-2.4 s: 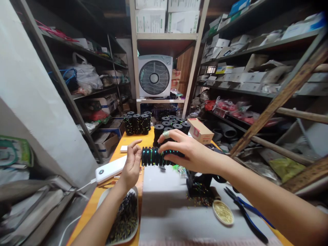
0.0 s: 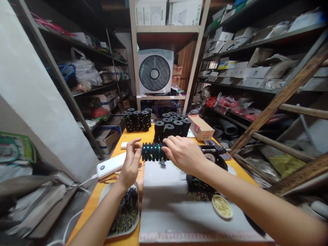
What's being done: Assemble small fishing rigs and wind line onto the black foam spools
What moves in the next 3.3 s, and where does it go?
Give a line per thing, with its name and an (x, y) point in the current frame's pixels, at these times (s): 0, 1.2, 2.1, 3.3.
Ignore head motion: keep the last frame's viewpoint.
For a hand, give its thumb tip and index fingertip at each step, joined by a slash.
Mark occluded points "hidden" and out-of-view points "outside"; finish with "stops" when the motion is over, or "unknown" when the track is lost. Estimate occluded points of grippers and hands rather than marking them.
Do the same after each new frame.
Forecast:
left hand: (139, 148)/(141, 140) (162, 161)/(158, 162) (164, 184)/(163, 202) (155, 150)/(157, 148)
right hand: (163, 148)/(166, 146) (203, 201)/(195, 189) (161, 170)/(148, 167) (153, 166)/(152, 179)

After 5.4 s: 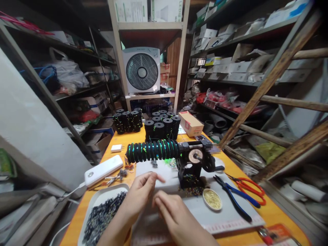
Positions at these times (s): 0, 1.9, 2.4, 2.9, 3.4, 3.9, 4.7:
left hand: (157, 173)/(157, 188) (167, 124)/(166, 127) unknown

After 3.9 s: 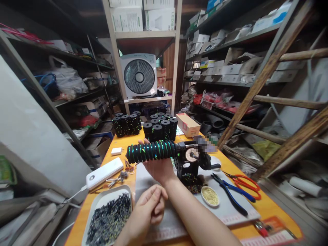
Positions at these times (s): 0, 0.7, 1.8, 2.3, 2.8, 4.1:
right hand: (155, 145)/(146, 145) (169, 165)/(161, 168) (175, 136)/(173, 137) unknown

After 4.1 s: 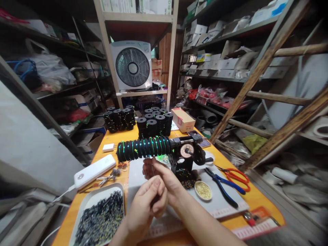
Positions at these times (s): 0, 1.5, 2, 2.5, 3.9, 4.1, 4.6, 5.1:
left hand: (161, 178)/(161, 194) (169, 193)/(168, 210) (167, 202)/(168, 222) (137, 167)/(154, 165) (171, 169)/(172, 182) (173, 171)/(175, 186) (177, 177)/(179, 194) (172, 179)/(175, 195)
right hand: (151, 158)/(147, 163) (155, 164)/(143, 170) (149, 177)/(133, 183) (146, 183)/(148, 201) (202, 171)/(197, 169) (202, 172)/(198, 170) (172, 160)/(166, 166) (169, 169)/(171, 184)

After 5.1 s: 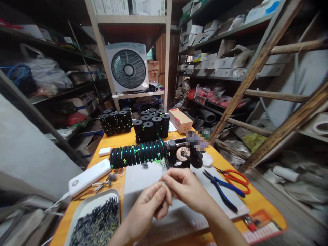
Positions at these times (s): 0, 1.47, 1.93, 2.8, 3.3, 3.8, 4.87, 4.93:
thin fishing line: hidden (154, 173) (153, 180) hidden hidden hidden hidden hidden
left hand: (166, 186)/(169, 203) (86, 193)/(98, 180) (111, 154)/(119, 159) unknown
right hand: (162, 176)/(165, 191) (127, 199)/(129, 222) (126, 206)/(128, 230) (124, 210)/(115, 231) (137, 219)/(138, 241) outside (195, 154)/(194, 144) (195, 154)/(193, 145)

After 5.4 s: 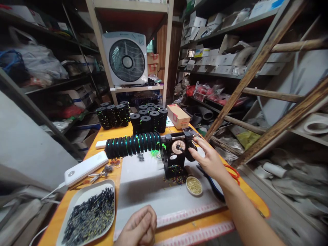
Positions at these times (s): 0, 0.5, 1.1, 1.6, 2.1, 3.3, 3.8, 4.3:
row of black foam spools: (134, 144) (134, 144) (133, 145) (128, 147) (132, 151) (131, 151) (131, 149) (130, 148)
left hand: (152, 213)/(151, 229) (151, 213)/(151, 229) (148, 214)/(150, 230) (147, 215)/(149, 229) (145, 217)/(148, 231) (148, 218)/(150, 236) (151, 231)/outside (152, 232)/outside
right hand: (190, 149)/(190, 139) (187, 147)/(194, 123) (157, 154)/(146, 139) (139, 144)/(126, 131) (92, 156)/(104, 152) (100, 151)/(111, 143) (125, 148)/(136, 140) (127, 147)/(134, 140)

